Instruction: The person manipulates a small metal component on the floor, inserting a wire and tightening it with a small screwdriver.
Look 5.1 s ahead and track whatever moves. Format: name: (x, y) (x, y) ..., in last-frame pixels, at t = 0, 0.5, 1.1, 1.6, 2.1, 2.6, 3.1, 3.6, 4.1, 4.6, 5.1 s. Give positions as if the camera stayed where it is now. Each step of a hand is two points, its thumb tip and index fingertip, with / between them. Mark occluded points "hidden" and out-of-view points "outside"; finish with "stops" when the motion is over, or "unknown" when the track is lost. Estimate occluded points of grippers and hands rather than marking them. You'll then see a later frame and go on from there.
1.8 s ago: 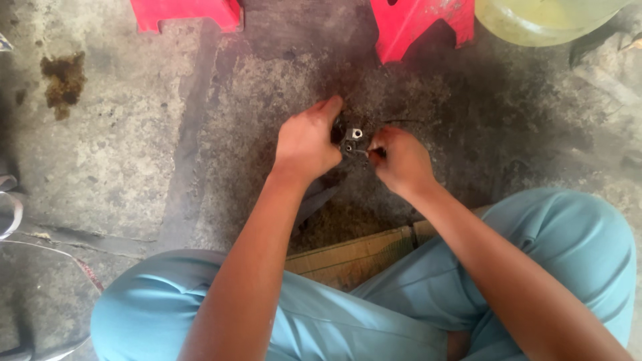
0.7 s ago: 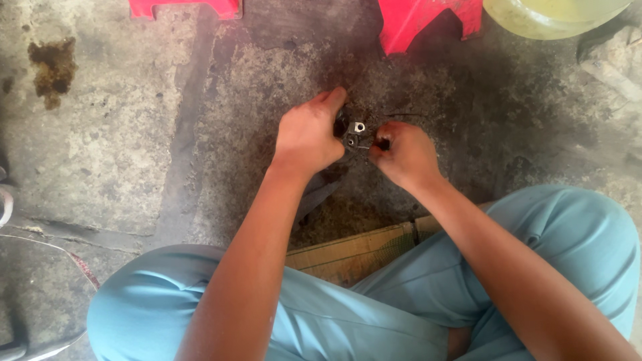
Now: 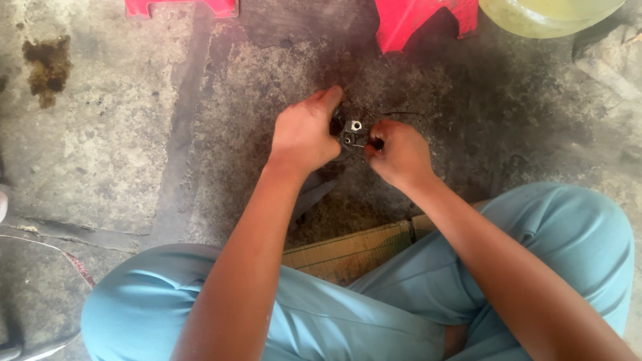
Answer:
right hand: (370, 152)/(373, 142) (370, 152)/(375, 146) (372, 146)/(374, 141) (374, 148)/(376, 146) (374, 144)/(376, 139) (373, 142)/(368, 137) (371, 142)/(368, 140) (371, 145)/(367, 142) (369, 146)/(360, 144) (364, 149)/(356, 147) (366, 149)/(358, 151)

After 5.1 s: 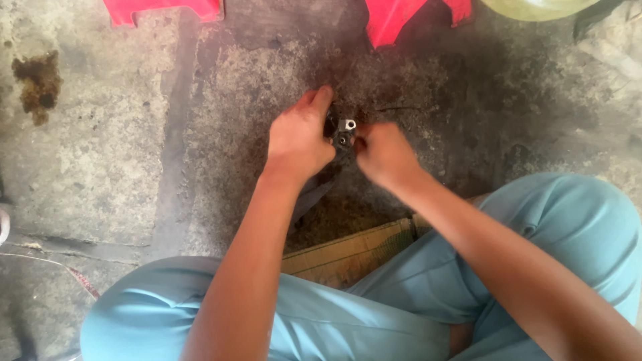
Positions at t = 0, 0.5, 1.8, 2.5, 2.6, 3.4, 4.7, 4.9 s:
dark metal motor assembly: (337, 128) (338, 127) (345, 129) (343, 131) (344, 131) (316, 115) (305, 120) (309, 124)
small screwdriver: (357, 142) (357, 141) (366, 131) (361, 131) (360, 133) (399, 88) (348, 135) (352, 132)
left hand: (321, 142)/(327, 94) (323, 138)/(328, 96) (338, 150)/(334, 107) (343, 154)/(333, 110) (342, 153)/(333, 107) (348, 136)/(364, 114) (313, 113)/(294, 84) (314, 123)/(300, 99)
right hand: (361, 147)/(354, 149) (358, 146)/(351, 144) (362, 133)/(361, 139) (360, 134)/(361, 139) (361, 130)/(360, 133) (392, 86)/(397, 95) (348, 138)/(352, 136) (353, 138)/(355, 133)

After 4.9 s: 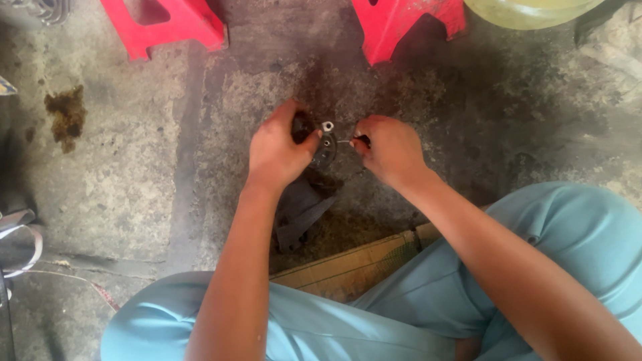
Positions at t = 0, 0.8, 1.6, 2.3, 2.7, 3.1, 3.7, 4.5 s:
small screwdriver: (356, 141) (352, 155) (348, 157) (356, 154) stops
left hand: (317, 134)/(303, 113) (321, 143)/(315, 113) (325, 143)/(316, 114) (324, 143)/(317, 114) (325, 144)/(318, 115) (325, 144)/(316, 114) stops
right hand: (357, 147)/(360, 142) (357, 160)/(352, 154) (344, 161)/(343, 158) (360, 159)/(356, 156) (360, 158)/(355, 155) stops

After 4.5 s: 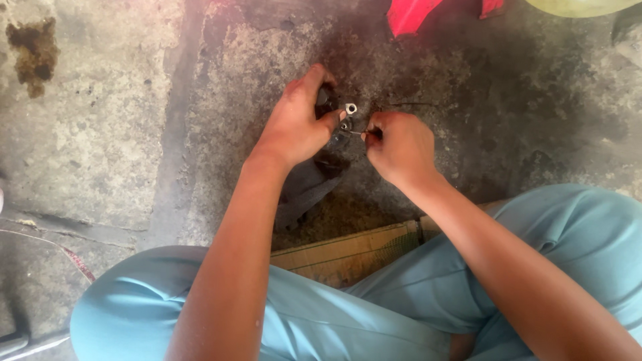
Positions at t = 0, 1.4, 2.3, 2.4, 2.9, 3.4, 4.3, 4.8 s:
dark metal motor assembly: (332, 112) (331, 114) (326, 109) (331, 111) (355, 129) (313, 120) (316, 121) (324, 122)
small screwdriver: (368, 132) (368, 133) (394, 91) (395, 89) (406, 79) (377, 113) (372, 124) (365, 129)
left hand: (337, 118)/(330, 83) (337, 117)/(331, 85) (341, 120)/(323, 71) (340, 123)/(339, 77) (341, 138)/(368, 105) (328, 118)/(313, 67) (326, 100)/(309, 100) (321, 88)/(320, 97)
right hand: (372, 136)/(369, 137) (372, 138)/(368, 138) (386, 92)/(394, 95) (388, 88)/(396, 91) (401, 78)/(410, 79) (382, 119)/(375, 102) (367, 128)/(383, 130) (367, 133)/(371, 132)

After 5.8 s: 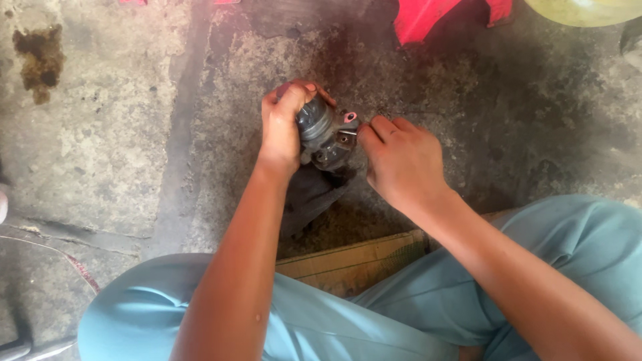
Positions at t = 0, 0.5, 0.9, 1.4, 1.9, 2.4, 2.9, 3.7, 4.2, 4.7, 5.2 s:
dark metal motor assembly: (323, 128) (326, 125) (328, 124) (327, 126) (331, 122) (323, 116) (325, 122) (324, 115) (324, 119) (323, 110) (326, 111)
small screwdriver: (355, 132) (360, 129) (361, 133) (358, 137) (364, 125) (372, 125) (370, 129) (373, 124) (371, 129) (375, 136) (376, 134)
left hand: (305, 90)/(318, 93) (306, 86)/(322, 91) (313, 86)/(326, 91) (316, 88)/(329, 93) (316, 86)/(329, 88) (305, 79)/(322, 82) (310, 82)/(328, 87) (302, 76)/(322, 79) (315, 79)/(329, 83) (306, 74)/(321, 75) (308, 78)/(319, 75)
right hand: (379, 162)/(367, 137) (384, 159)/(369, 129) (385, 165)/(371, 132) (383, 165)/(365, 130) (386, 154)/(370, 121) (401, 149)/(373, 118) (383, 137)/(374, 126) (378, 128)/(379, 120) (392, 136)/(378, 127) (380, 142)/(378, 135) (376, 140)/(378, 129)

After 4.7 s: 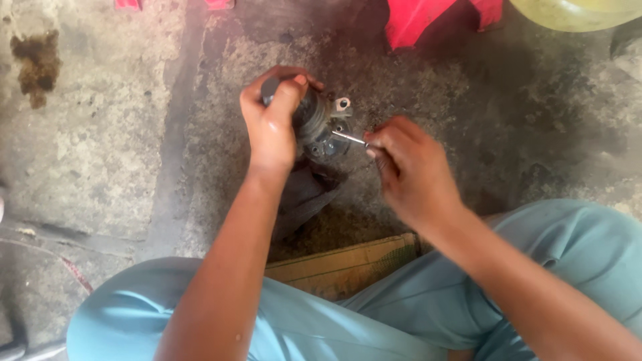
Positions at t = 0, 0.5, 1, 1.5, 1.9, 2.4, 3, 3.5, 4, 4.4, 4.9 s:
dark metal motor assembly: (314, 118) (316, 119) (328, 121) (322, 118) (322, 121) (340, 129) (370, 152) (319, 115) (317, 124) stops
small screwdriver: (366, 143) (366, 141) (356, 144) (352, 137) (370, 136) (373, 142) (450, 75) (436, 84) (371, 137) (352, 140) (348, 150)
left hand: (297, 83)/(312, 84) (298, 87)/(309, 84) (312, 92)/(316, 89) (304, 90)/(305, 90) (329, 96)/(321, 95) (358, 115)/(338, 103) (394, 143)/(375, 119) (348, 103)/(323, 88) (328, 127)/(321, 77) (328, 126)/(325, 101) (327, 131)/(318, 101)
right hand: (371, 150)/(368, 142) (367, 147)/(368, 136) (356, 155)/(359, 148) (352, 145)/(355, 135) (361, 136)/(367, 133) (353, 136)/(365, 138) (446, 73)/(453, 80) (427, 85)/(433, 84) (384, 147)/(367, 134) (354, 146)/(349, 137) (351, 154)/(351, 149)

